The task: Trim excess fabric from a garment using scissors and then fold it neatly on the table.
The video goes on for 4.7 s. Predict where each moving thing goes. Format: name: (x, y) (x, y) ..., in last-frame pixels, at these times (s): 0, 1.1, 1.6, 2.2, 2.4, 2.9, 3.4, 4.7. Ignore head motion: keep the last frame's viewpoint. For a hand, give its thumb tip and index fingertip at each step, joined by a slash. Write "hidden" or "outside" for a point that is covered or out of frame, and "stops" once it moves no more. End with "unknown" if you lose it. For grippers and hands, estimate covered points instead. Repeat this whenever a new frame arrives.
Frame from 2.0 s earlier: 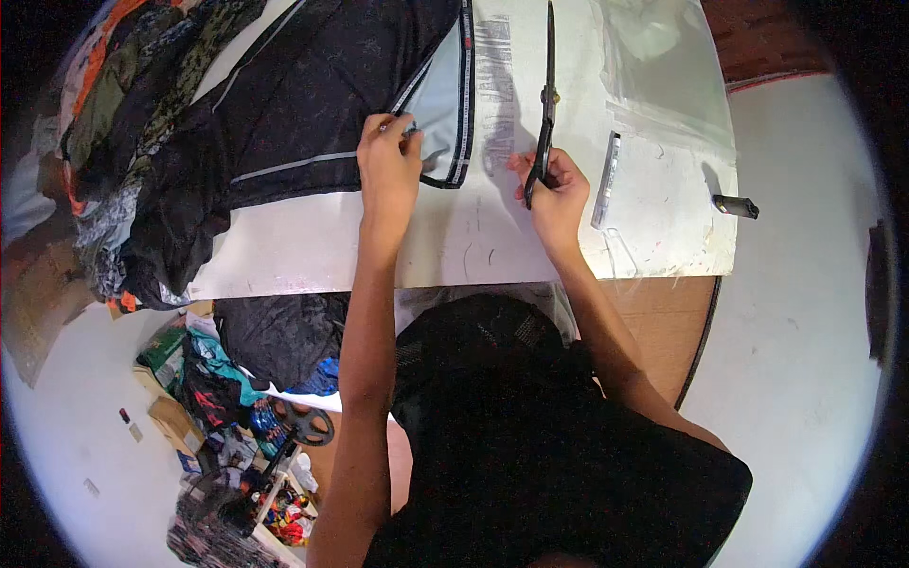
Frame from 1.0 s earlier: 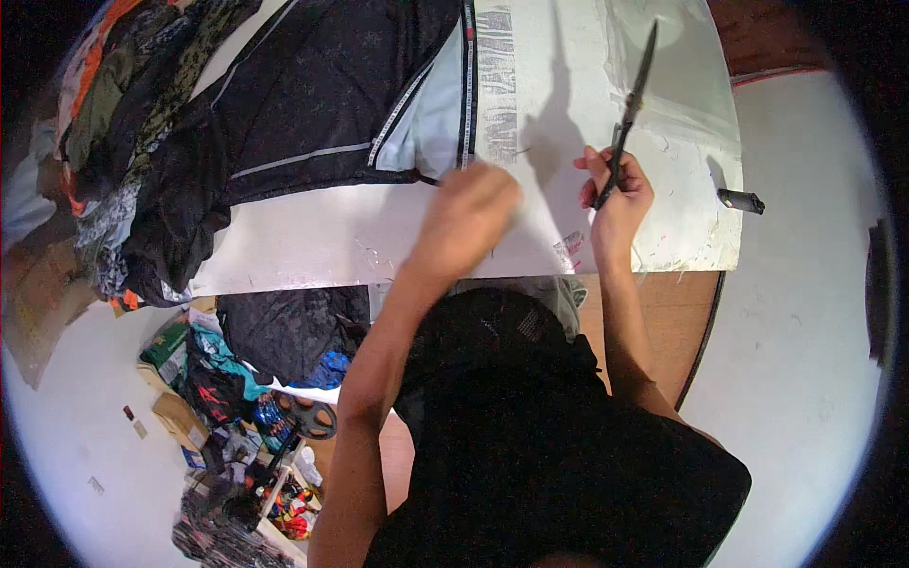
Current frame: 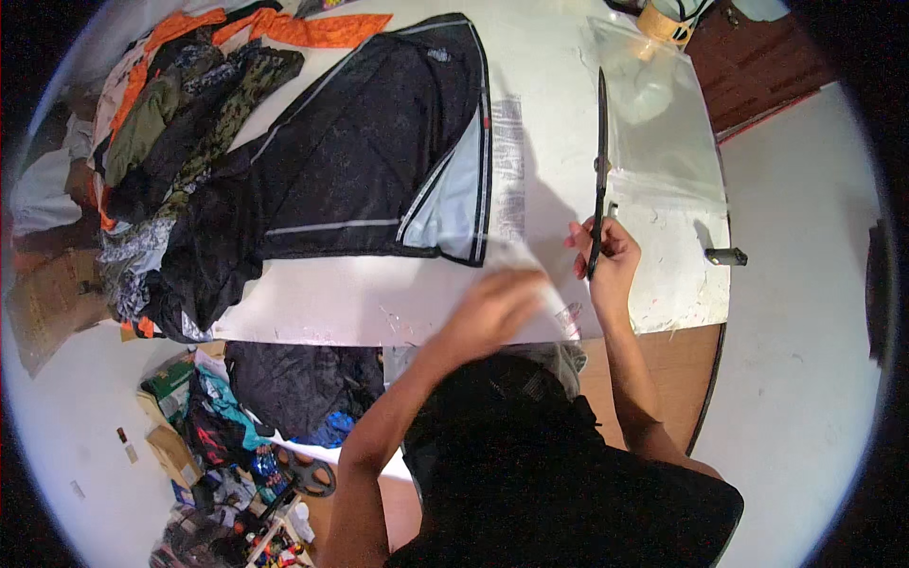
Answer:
large black-handled scissors: (601, 173) (553, 189) (535, 207) (546, 229) (565, 214) (545, 225) (501, 235) (508, 227)
black long-sleeved garment with gray seams: (313, 177) (281, 220) (310, 200) (307, 199) (307, 199) (302, 203) (284, 212) (254, 237)
left hand: (533, 308)/(539, 282) (462, 165)/(451, 150) (448, 145)/(450, 146) (477, 191)/(477, 193) (497, 223)/(490, 216) (461, 164)/(461, 161) (420, 162)/(433, 155) (400, 172)/(413, 166)
right hand: (575, 227)/(584, 235) (535, 242)/(540, 248) (522, 263)/(533, 268) (543, 285)/(554, 293) (559, 272)/(564, 279) (543, 281)/(553, 288) (528, 287)/(526, 299) (547, 276)/(552, 270)

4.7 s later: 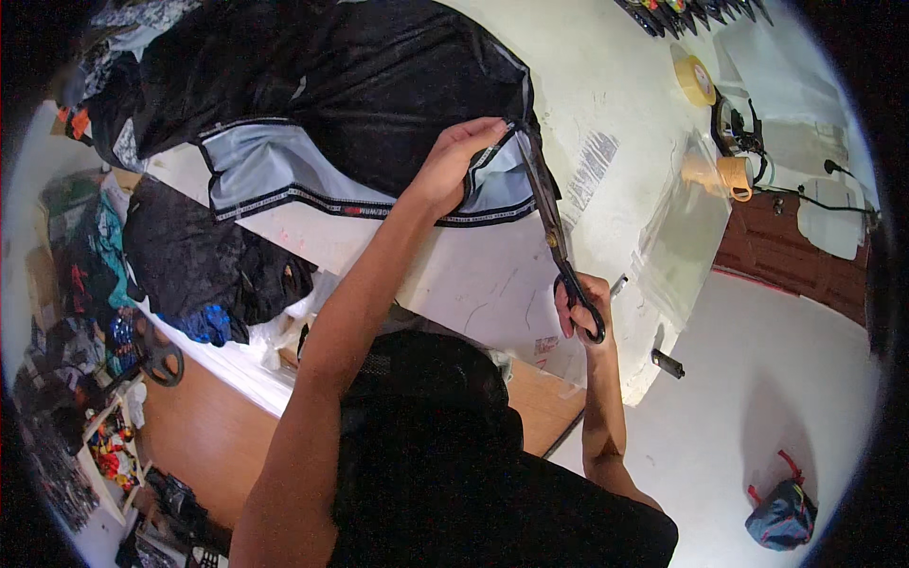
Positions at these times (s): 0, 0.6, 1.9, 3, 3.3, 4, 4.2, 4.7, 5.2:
large black-handled scissors: (555, 244) (565, 239) (581, 241) (571, 239) (578, 242) (606, 103) (568, 78) (611, 98) (635, 138)
black long-sleeved garment with gray seams: (313, 71) (303, 92) (310, 91) (306, 95) (307, 95) (314, 91) (302, 92) (290, 101) (296, 96)
left hand: (500, 125)/(515, 129) (495, 121)/(510, 124) (496, 126)/(511, 129) (506, 131)/(517, 125) (505, 130)/(516, 124) (512, 142)/(524, 137) (514, 144)/(529, 142) (529, 153)/(535, 152) (512, 133)/(526, 136)
right hand: (572, 312)/(563, 303) (587, 305)/(579, 296) (586, 301)/(588, 305) (586, 303)/(590, 304) (577, 301)/(591, 306) (533, 170)/(562, 175) (528, 143)/(546, 142) (550, 148)/(571, 153) (585, 188)/(609, 199)

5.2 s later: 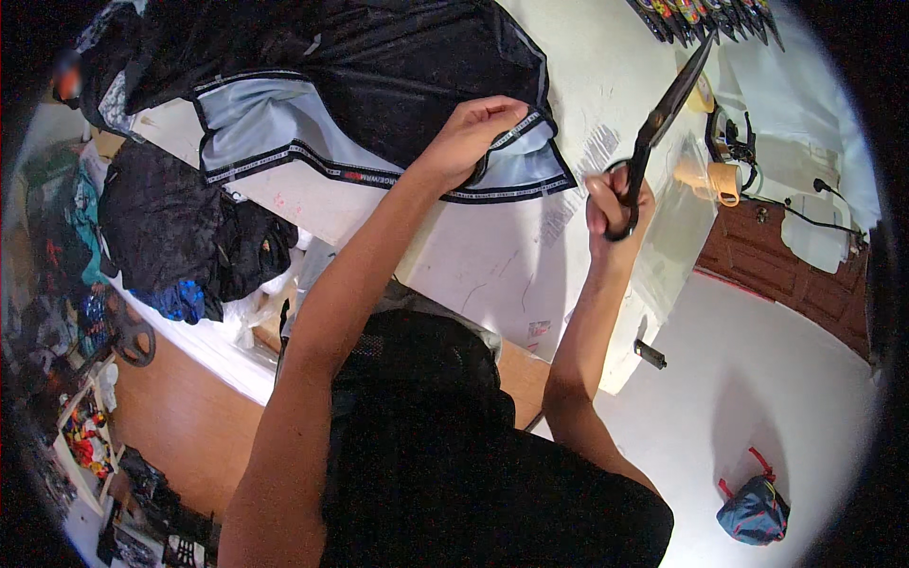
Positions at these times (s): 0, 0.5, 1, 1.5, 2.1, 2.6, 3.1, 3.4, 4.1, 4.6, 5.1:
large black-handled scissors: (649, 133) (622, 162) (628, 178) (631, 184) (618, 182) (619, 183) (609, 210) (588, 256) (567, 306) (574, 296) (575, 297)
black long-sleeved garment with gray seams: (320, 45) (330, 47) (335, 43) (338, 43) (342, 52) (347, 52) (344, 58) (338, 58) (348, 63) stops
left hand: (526, 114)/(539, 120) (513, 107)/(523, 110) (507, 107)/(518, 107) (522, 124)/(528, 111) (553, 220)/(560, 209) (547, 199)/(553, 192) (532, 214)/(532, 213) (525, 214)/(528, 216) (547, 218)/(549, 218) (550, 227)/(550, 226) (549, 229)/(548, 227)
right hand: (596, 176)/(617, 188) (558, 193)/(576, 199) (562, 205)/(581, 217) (558, 223)/(583, 234) (551, 224)/(577, 234) (549, 225)/(576, 233) (551, 250)/(571, 257) (569, 312)/(570, 321) (570, 360)/(567, 363) (578, 346)/(572, 358) (574, 344)/(573, 358)

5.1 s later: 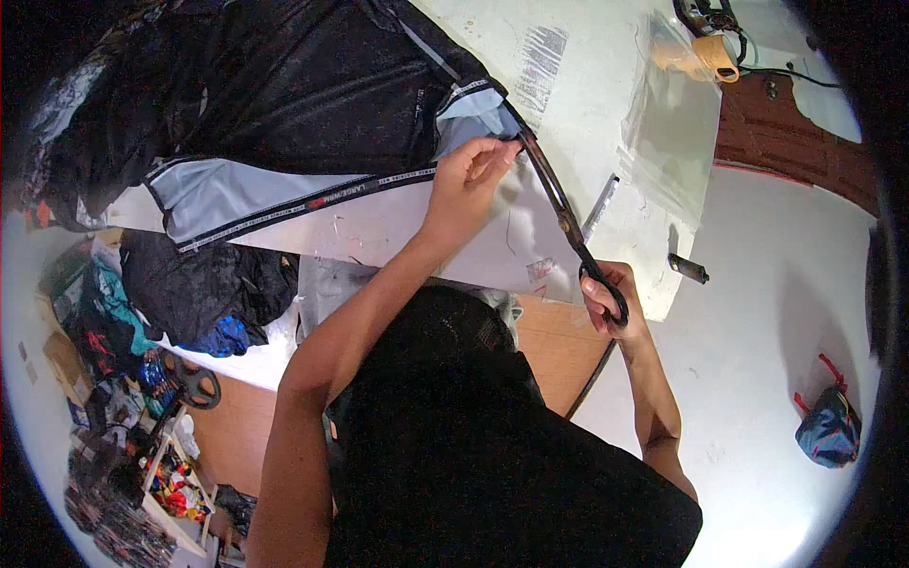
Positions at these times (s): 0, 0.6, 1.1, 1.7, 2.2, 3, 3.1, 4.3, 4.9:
large black-handled scissors: (570, 226) (572, 225) (568, 226) (579, 223) (586, 219) (633, 207) (635, 204) (587, 209) (582, 212)
black long-sleeved garment with gray seams: (234, 97) (235, 97) (229, 98) (230, 115) (231, 114) (244, 109) (244, 109) (282, 80) (285, 79)
left hand: (511, 159)/(513, 157) (512, 155)/(516, 155) (509, 154)/(510, 154) (508, 155)/(509, 153) (501, 147)/(505, 148) (533, 202)/(543, 194) (546, 230)/(559, 221) (520, 153)/(539, 124) (521, 152)/(536, 119)
right hand: (581, 280)/(588, 295) (576, 284)/(591, 299) (564, 287)/(590, 297) (576, 279)/(608, 283) (587, 276)/(611, 274) (614, 262)/(632, 279) (616, 257)/(632, 276) (568, 261)/(578, 281) (564, 265)/(574, 284)

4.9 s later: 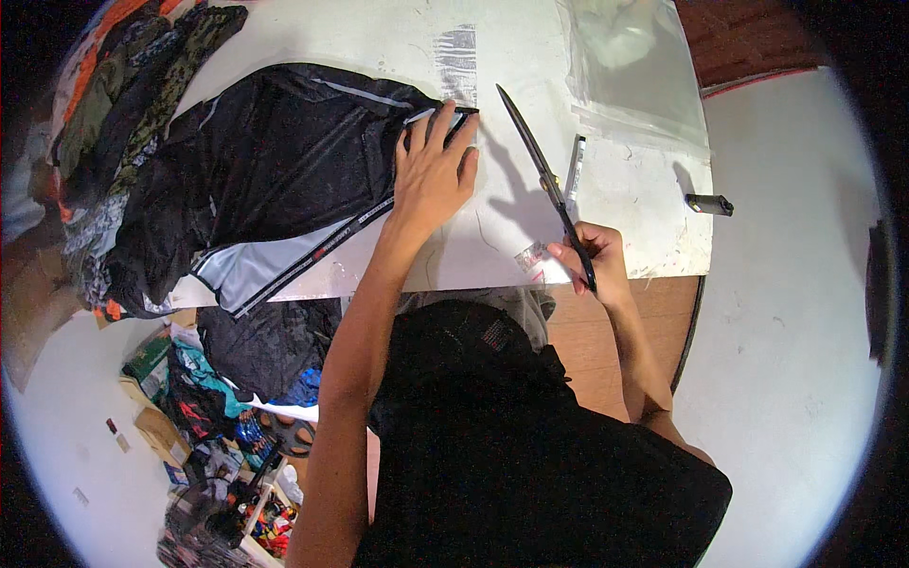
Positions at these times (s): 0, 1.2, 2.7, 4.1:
large black-handled scissors: (551, 186) (416, 123) (343, 30) (426, 7)
black long-sleeved garment with gray seams: (263, 170) (264, 136) (342, 75) (240, 84)
left hand: (472, 154)/(473, 118) (434, 119)/(384, 87) (210, 92)/(201, 98) (57, 230)/(52, 232)
right hand: (549, 246)/(570, 261) (435, 188)/(455, 209) (342, 69)/(369, 82) (403, 43)/(418, 62)

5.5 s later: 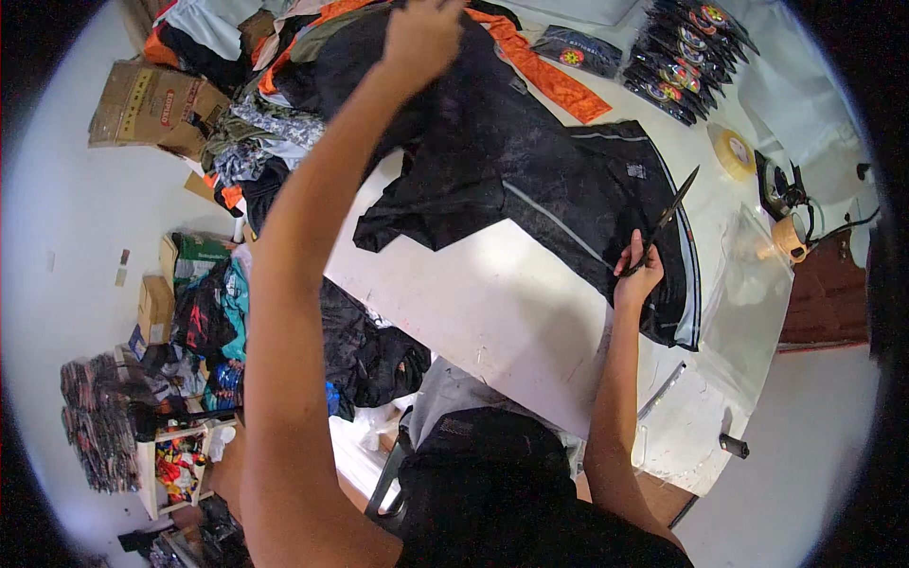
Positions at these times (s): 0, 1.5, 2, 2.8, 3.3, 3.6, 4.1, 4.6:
large black-handled scissors: (665, 219) (668, 201) (666, 201) (658, 199) (667, 200) (666, 203) (651, 202) (530, 223)
black long-sleeved garment with gray seams: (511, 156) (507, 160) (488, 169) (497, 174) (500, 182) (508, 190) (502, 192) (496, 200)
left hand: (454, 37)/(458, 12) (321, 320)/(315, 299) (323, 358)/(317, 344) (359, 284)/(344, 267) (279, 305)/(275, 287) (228, 295)/(227, 261) (466, 302)/(467, 280) (491, 311)/(489, 305)
right hand: (637, 230)/(634, 253) (642, 214)/(643, 235) (645, 214)/(647, 237) (636, 217)/(640, 239) (641, 220)/(643, 242) (641, 220)/(642, 239) (622, 234)/(626, 249) (513, 278)/(533, 279)

